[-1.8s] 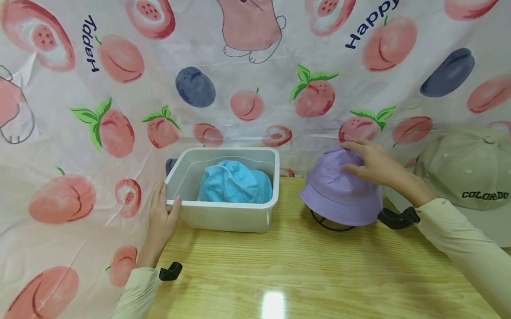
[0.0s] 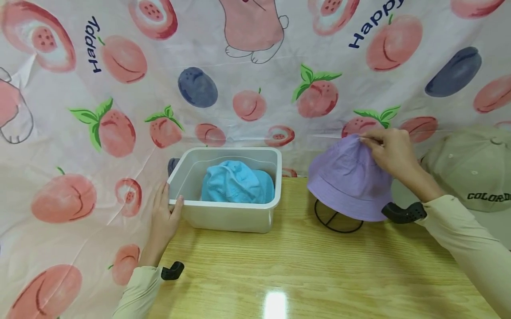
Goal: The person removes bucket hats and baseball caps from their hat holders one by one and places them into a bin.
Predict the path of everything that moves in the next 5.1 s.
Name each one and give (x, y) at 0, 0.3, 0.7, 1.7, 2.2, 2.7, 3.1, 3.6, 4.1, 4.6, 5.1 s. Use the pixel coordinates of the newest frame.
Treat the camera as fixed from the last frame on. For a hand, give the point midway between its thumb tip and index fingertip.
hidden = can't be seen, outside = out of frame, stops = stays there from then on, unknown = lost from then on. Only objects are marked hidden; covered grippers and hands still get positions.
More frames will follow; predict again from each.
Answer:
purple bucket hat: (350, 180) (350, 179) (348, 169) (360, 144) (353, 139) (330, 131) (316, 135) (297, 135) (271, 141) (255, 145) (241, 150)
right hand: (362, 138) (362, 136) (366, 123) (384, 91) (375, 82) (351, 72) (333, 77) (310, 76) (283, 85) (265, 91) (254, 103)

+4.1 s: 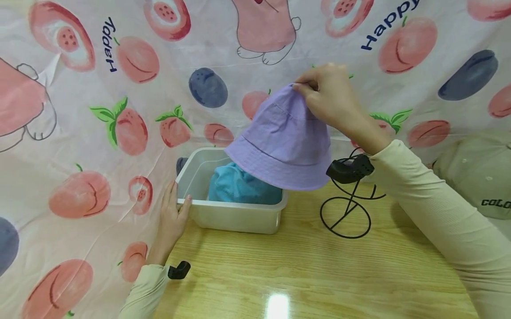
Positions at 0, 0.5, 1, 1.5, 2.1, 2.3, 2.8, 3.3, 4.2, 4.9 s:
purple bucket hat: (283, 141) (266, 145) (252, 150) (246, 157) (236, 166) (234, 171) (232, 180) (234, 183) (240, 182) (240, 182)
right hand: (295, 86) (277, 91) (265, 103) (253, 113) (247, 126) (242, 137) (240, 148) (237, 170) (253, 162) (277, 157)

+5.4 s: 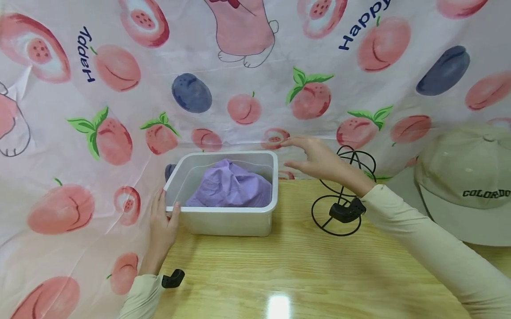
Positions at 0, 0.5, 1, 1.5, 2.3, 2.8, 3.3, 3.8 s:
right hand: (283, 155) (297, 152) (314, 148) (334, 148) (367, 146) (388, 145) (413, 147) (439, 146)

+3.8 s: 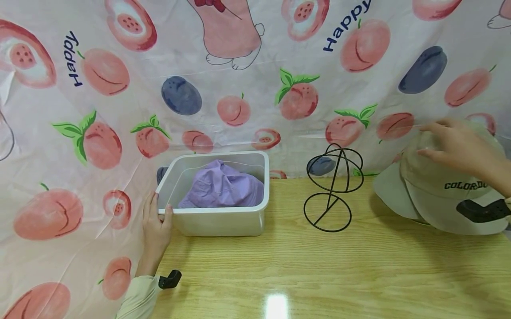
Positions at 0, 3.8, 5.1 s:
beige Colorado baseball cap: (454, 176) hidden (322, 146)

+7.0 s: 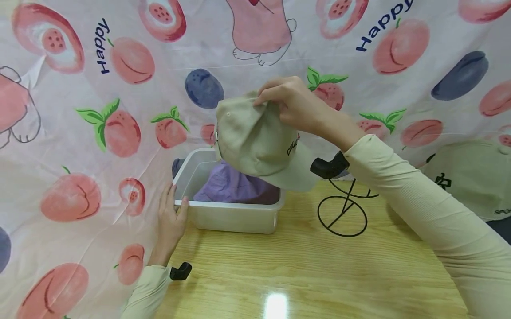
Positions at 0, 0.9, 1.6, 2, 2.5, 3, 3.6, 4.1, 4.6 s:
beige Colorado baseball cap: (260, 142) (228, 156) (229, 174) (226, 177) (226, 177) (233, 177) stops
right hand: (270, 102) (237, 123) (221, 164) (219, 171) (220, 166) (226, 163) (244, 157) (260, 154) (277, 154)

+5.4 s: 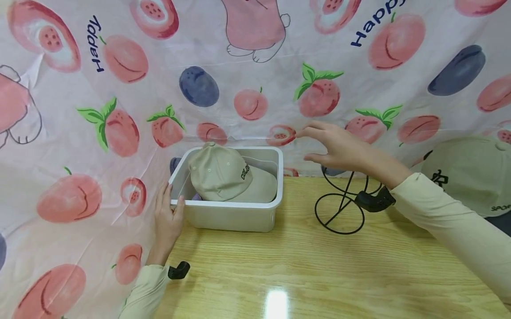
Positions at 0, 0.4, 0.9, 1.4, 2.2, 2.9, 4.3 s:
right hand: (301, 149) (319, 148) (345, 150) (369, 154) (392, 155) (419, 154) (480, 152)

